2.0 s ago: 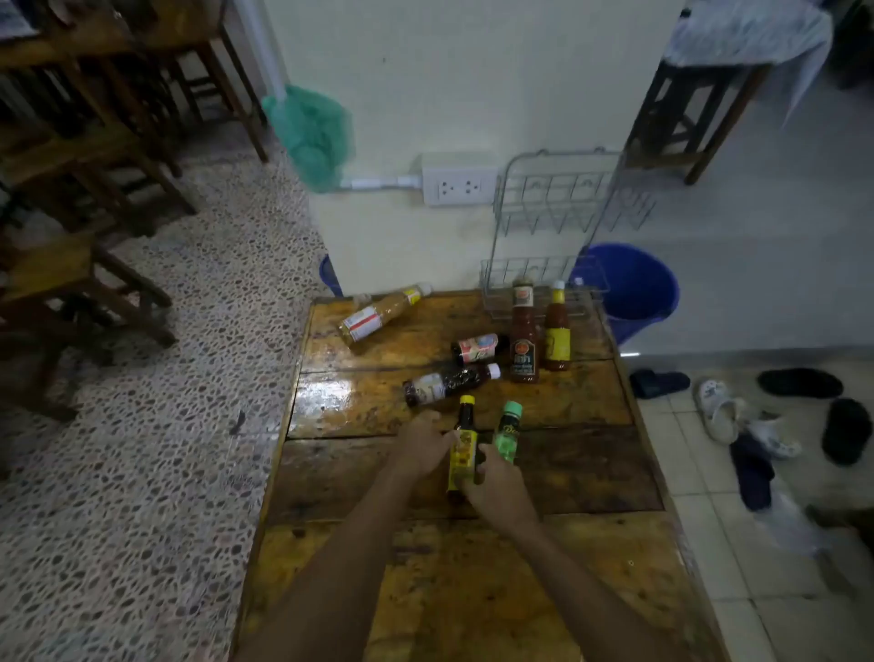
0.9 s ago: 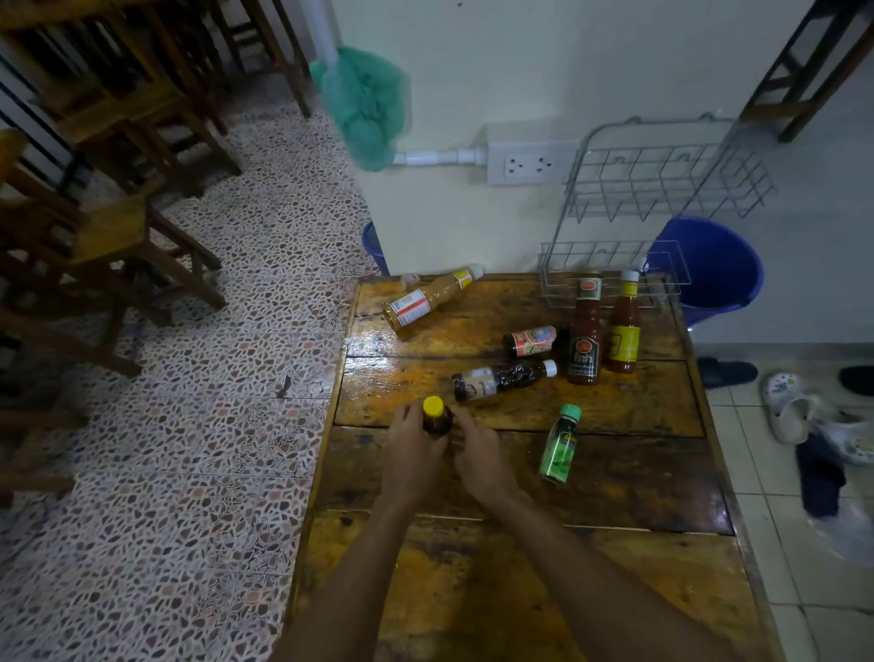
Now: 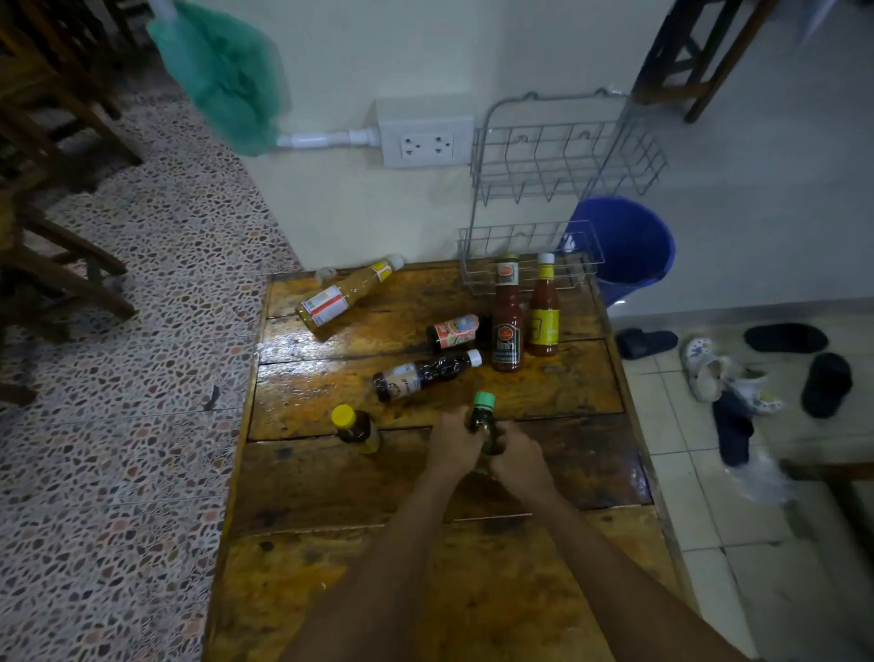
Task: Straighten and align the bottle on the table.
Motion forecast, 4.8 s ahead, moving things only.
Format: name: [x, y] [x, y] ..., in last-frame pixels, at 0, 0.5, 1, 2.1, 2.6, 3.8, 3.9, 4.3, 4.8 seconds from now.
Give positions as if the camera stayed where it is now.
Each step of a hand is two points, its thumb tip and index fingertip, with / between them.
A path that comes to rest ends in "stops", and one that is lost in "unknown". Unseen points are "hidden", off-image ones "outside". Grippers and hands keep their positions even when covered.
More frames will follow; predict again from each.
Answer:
small bottle with green cap: [482, 429] [416, 428] [406, 438] stops
dark sauce bottle with white cap: [423, 375] [423, 375] [423, 375] [402, 351] [363, 376] stops
tall amber sauce bottle: [345, 293] [345, 293] [345, 293] [345, 293] [345, 293] [368, 301] [372, 297] [393, 314] [397, 344]
left hand: [486, 429]/[472, 408] [417, 452]/[406, 422] [412, 461]/[393, 434] [385, 391]/[386, 352] [364, 403]/[358, 359] [337, 337]/[338, 303] [346, 341]/[344, 307] [385, 344]/[390, 317] [385, 358]/[394, 342]
right hand: [479, 457]/[488, 431] [428, 452]/[416, 410] [430, 456]/[412, 416] [387, 347]/[417, 336] [363, 390]/[375, 360] [353, 293]/[380, 297] [356, 293]/[391, 289] [379, 333]/[396, 298] [390, 372]/[399, 326]

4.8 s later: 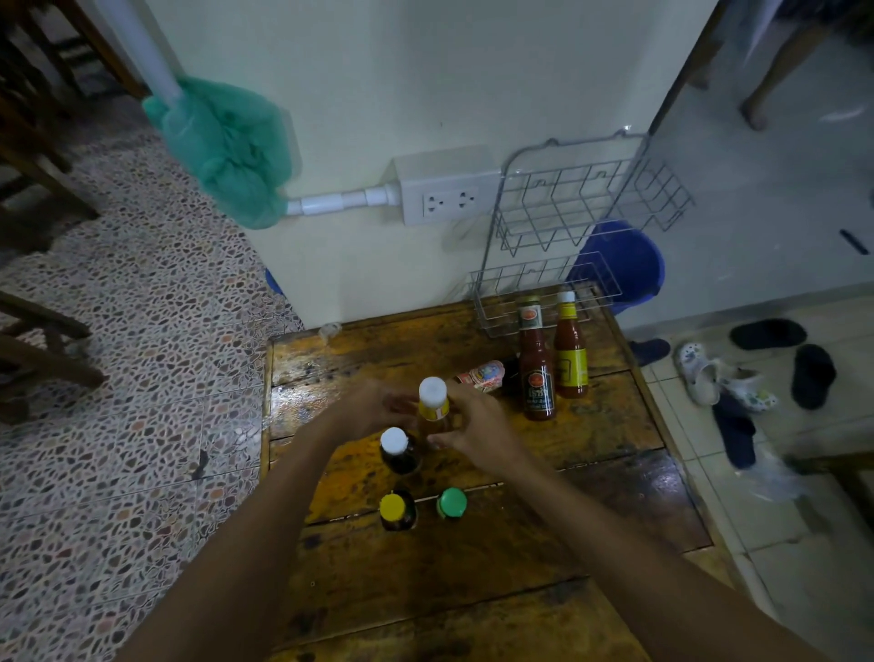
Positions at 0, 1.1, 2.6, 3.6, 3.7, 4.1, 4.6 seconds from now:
red sauce bottle with gold cap: [535, 364] [539, 348] [482, 423] [488, 416] stops
left hand: [423, 426]/[434, 409] [578, 374]/[555, 356] [509, 432]/[487, 423] [527, 438]/[490, 437] [546, 441]/[519, 446] [589, 351]/[561, 345] [589, 374]/[565, 357]
right hand: [428, 439]/[431, 387] [554, 401]/[567, 371] [503, 433]/[489, 407] [529, 434]/[518, 401] [549, 419]/[547, 400] [580, 368]/[585, 354] [587, 394]/[587, 364]

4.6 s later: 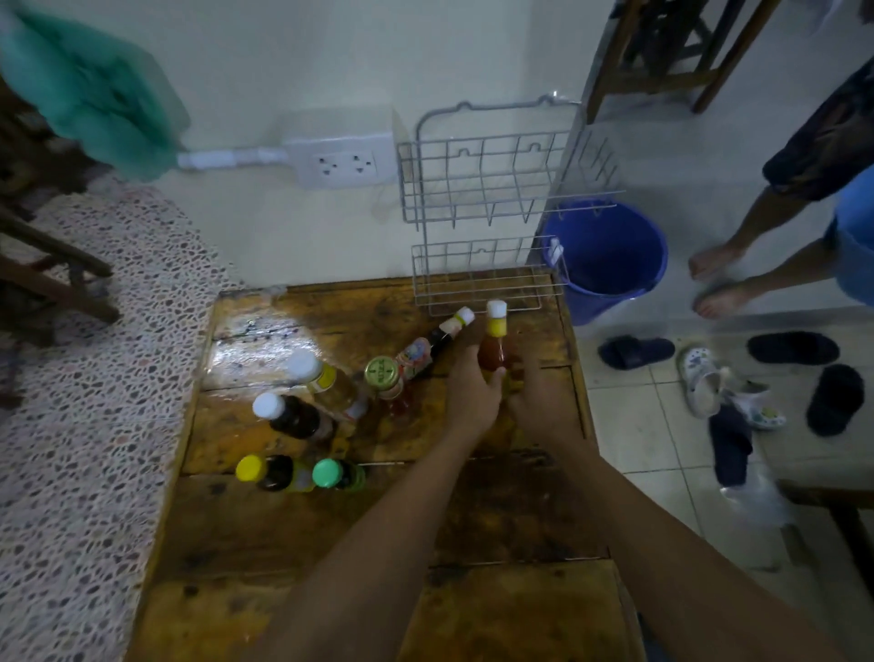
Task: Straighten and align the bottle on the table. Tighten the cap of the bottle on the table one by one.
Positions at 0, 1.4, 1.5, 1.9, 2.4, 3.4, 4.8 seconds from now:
chili sauce bottle with yellow label: [493, 349] [389, 470] stops
dark bottle with red-patterned cap: [430, 345] [430, 345] [430, 345] [430, 345] [434, 343] [494, 380] [473, 470]
left hand: [501, 367]/[484, 346] [404, 482]/[380, 458] [404, 482]/[378, 460] [469, 512]/[446, 500] [450, 344]/[430, 321] [500, 400]/[495, 379] [508, 475]/[495, 448]
right hand: [501, 387]/[508, 355] [406, 479]/[398, 453] [407, 480]/[399, 450] [455, 441]/[458, 411] [495, 351]/[506, 350] [486, 375]/[490, 355] [467, 482]/[470, 434]

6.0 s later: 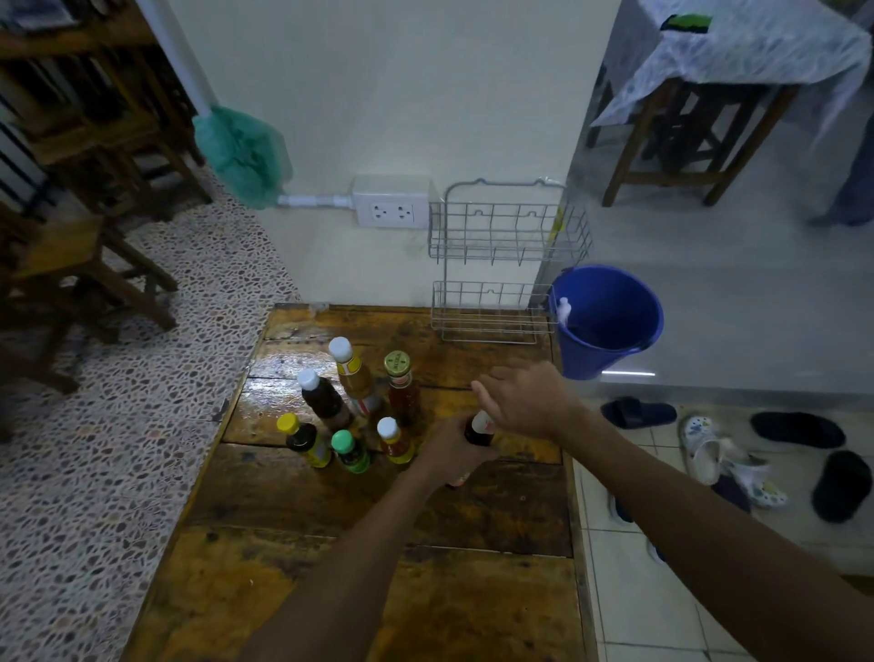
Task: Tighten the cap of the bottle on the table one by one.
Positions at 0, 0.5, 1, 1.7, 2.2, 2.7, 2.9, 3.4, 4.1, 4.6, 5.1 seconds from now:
chili sauce bottle with yellow label: [396, 441] [396, 441] [396, 441] [388, 443] [385, 446] [383, 447] [384, 448] [419, 444] [437, 458] [430, 464] [392, 479]
dark bottle with red-patterned cap: [477, 434] [477, 429] [474, 458] [315, 495] [259, 500] [270, 501] stops
left hand: [495, 451]/[489, 441] [494, 448]/[488, 423] [499, 472]/[481, 451] [346, 502]/[326, 479] [295, 498]/[273, 495] [304, 517]/[275, 497] [315, 546]/[291, 549] [447, 447]/[435, 427] [460, 470]/[447, 445] [448, 472]/[434, 456] [422, 486]/[401, 458]
right hand: [476, 380]/[498, 391] [488, 377]/[512, 400] [492, 395]/[508, 416] [366, 435]/[381, 410] [368, 439]/[382, 420] [369, 435]/[382, 419] [375, 434]/[387, 419] [408, 424]/[432, 421] [428, 419]/[467, 428] [450, 416]/[476, 453] [377, 445]/[420, 462]

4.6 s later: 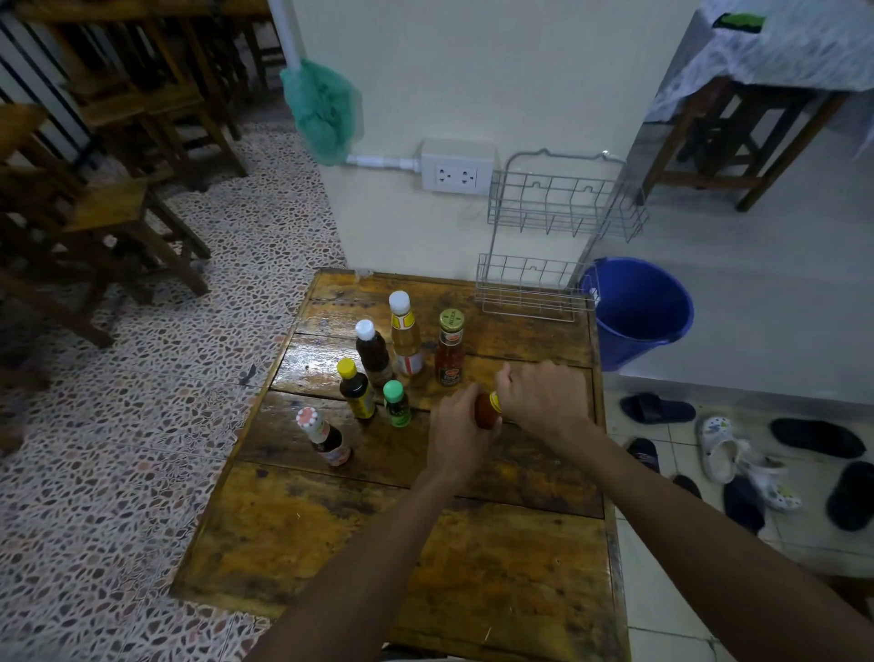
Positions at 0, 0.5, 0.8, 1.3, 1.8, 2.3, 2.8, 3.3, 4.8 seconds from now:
small bottle with green cap: [397, 404] [397, 404] [397, 404] [397, 404] [397, 407] [405, 427] [439, 415] [439, 410] [385, 432]
chili sauce bottle with yellow label: [488, 408] [453, 417] [350, 473] [309, 465] [310, 474] stops
left hand: [499, 422]/[487, 405] [475, 431]/[455, 405] [388, 469]/[364, 464] [343, 457]/[313, 451] [353, 477]/[311, 461] [434, 443]/[396, 418] [461, 423]/[458, 401] [450, 417]/[447, 411] [408, 438]/[396, 432]
right hand: [507, 367]/[532, 401] [438, 387]/[476, 408] [396, 383]/[420, 382] [393, 412]/[387, 368] [396, 404]/[395, 381] [401, 415]/[407, 396] [434, 415]/[447, 403] [430, 400]/[446, 395] [369, 416]/[383, 406]

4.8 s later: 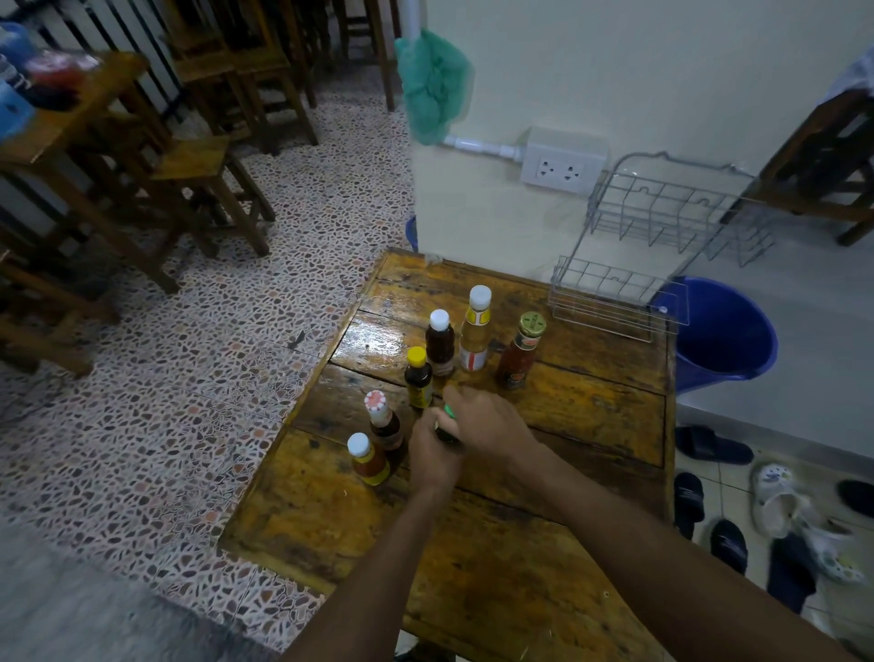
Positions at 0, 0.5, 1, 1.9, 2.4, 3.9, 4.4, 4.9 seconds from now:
dark sauce bottle with yellow cap: [418, 378] [418, 378] [418, 378] [496, 376] [515, 387] [421, 330] [441, 353] [453, 431]
small bottle with green cap: [447, 427] [415, 437] stops
right hand: [434, 409]/[448, 401] [404, 438]/[416, 416] [411, 390]/[434, 377] [497, 361]/[517, 355] [534, 345]/[561, 372] [424, 333]/[431, 311] [435, 353]/[442, 332] [453, 447]/[454, 418]

